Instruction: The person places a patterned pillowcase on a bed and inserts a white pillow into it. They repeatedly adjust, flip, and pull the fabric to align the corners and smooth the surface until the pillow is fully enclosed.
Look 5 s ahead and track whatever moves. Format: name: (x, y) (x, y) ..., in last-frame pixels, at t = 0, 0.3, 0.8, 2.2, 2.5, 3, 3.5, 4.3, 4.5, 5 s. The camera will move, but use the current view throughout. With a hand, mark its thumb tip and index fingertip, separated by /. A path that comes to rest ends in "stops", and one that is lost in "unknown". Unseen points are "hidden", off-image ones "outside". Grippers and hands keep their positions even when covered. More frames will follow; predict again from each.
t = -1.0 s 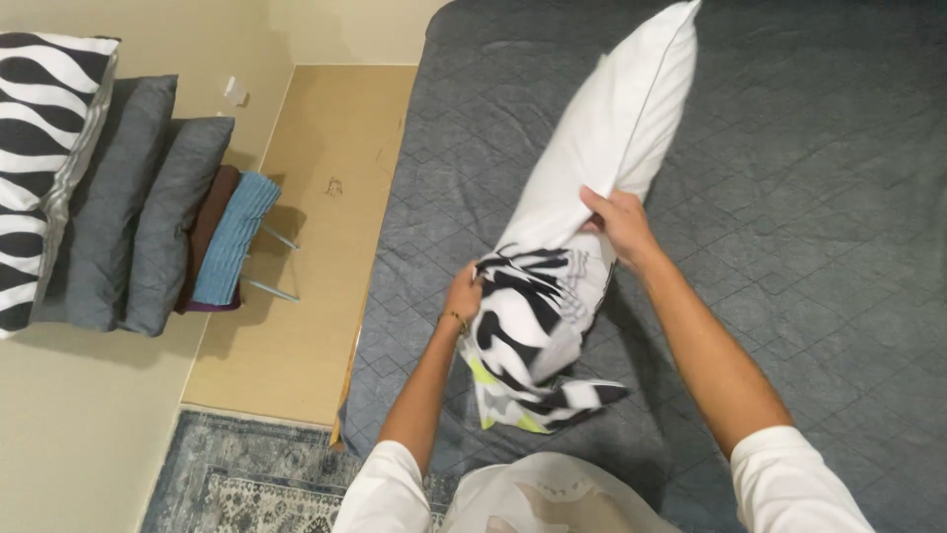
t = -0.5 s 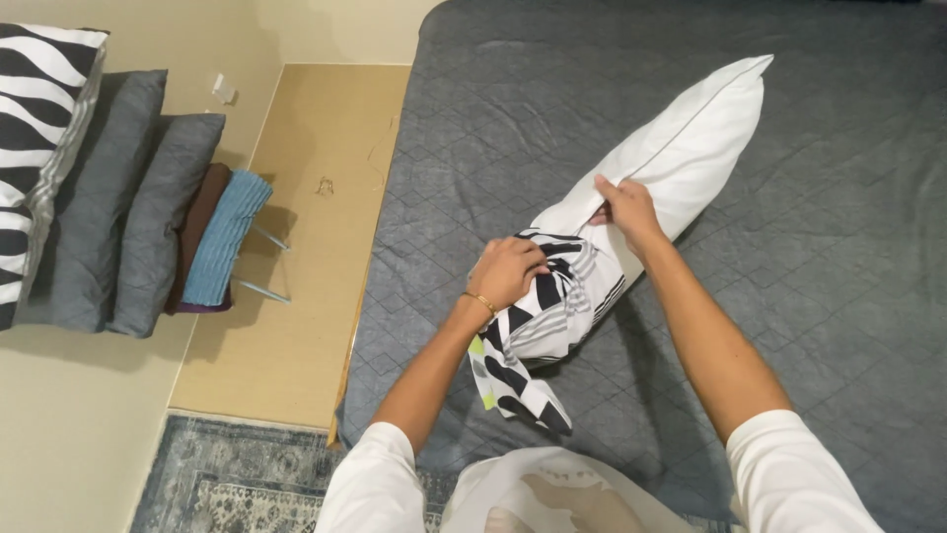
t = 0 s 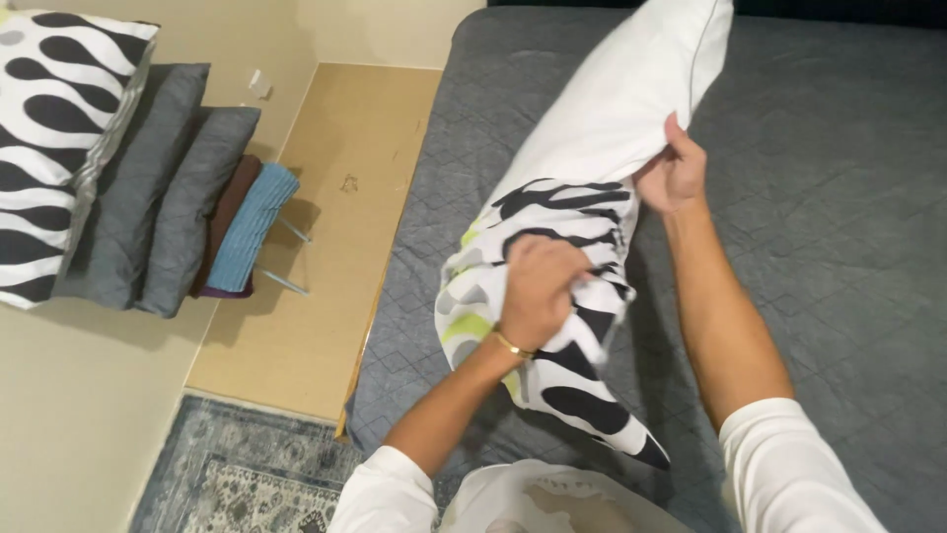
white pillow: (599, 155) (530, 221) (547, 233) (549, 231) (547, 230) (540, 218) (561, 220) (561, 231) stops
black, white and green patterned pillowcase: (540, 303) (503, 331) (522, 343) (518, 350) (518, 352) (528, 335) (538, 348) (546, 364) (542, 364) (535, 366)
left hand: (572, 266)/(596, 265) (600, 358)/(596, 361) (621, 392)/(615, 387) (604, 340)/(600, 320) (593, 327)/(597, 324) (601, 318)/(608, 319) (584, 337)/(584, 330) (520, 346)/(525, 351) (528, 350)/(534, 350) (484, 322)/(473, 323)
right hand: (671, 120)/(652, 101) (617, 247)/(618, 256) (587, 269)/(594, 285) (618, 315)/(616, 314) (612, 272)/(611, 293) (605, 224)/(607, 234) (612, 258)/(624, 255) (627, 317)/(629, 311) (627, 310)/(628, 303) (551, 314)/(558, 306)

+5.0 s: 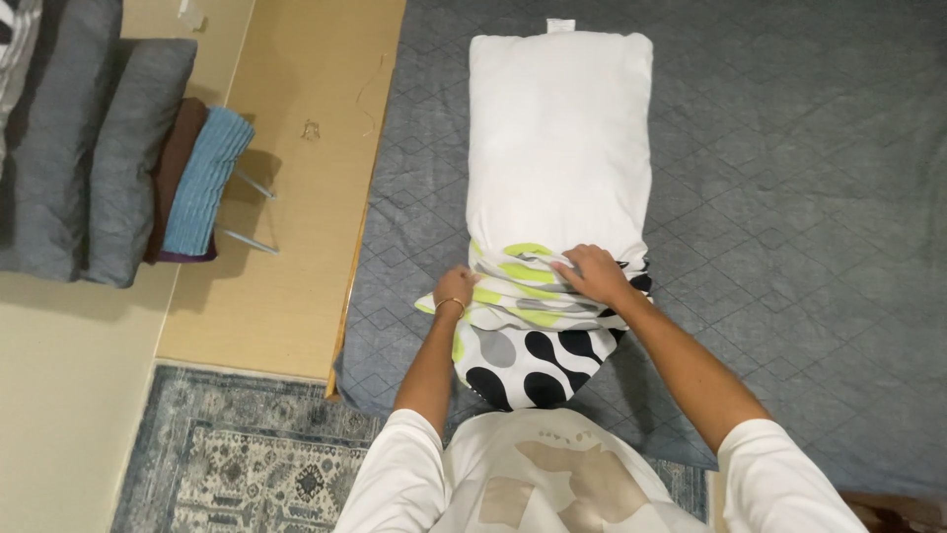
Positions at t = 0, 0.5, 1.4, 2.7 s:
white pillow: (559, 175) (567, 169) (569, 150) (535, 146)
black, white and green patterned pillowcase: (539, 318) (540, 321) (528, 304) (525, 335)
left hand: (482, 276)/(470, 277) (466, 298)/(455, 295) (444, 300)/(429, 292) (421, 331)/(411, 325)
right hand: (558, 266)/(563, 256) (496, 218)/(528, 221) (547, 160)/(549, 175) (528, 139)/(531, 149)

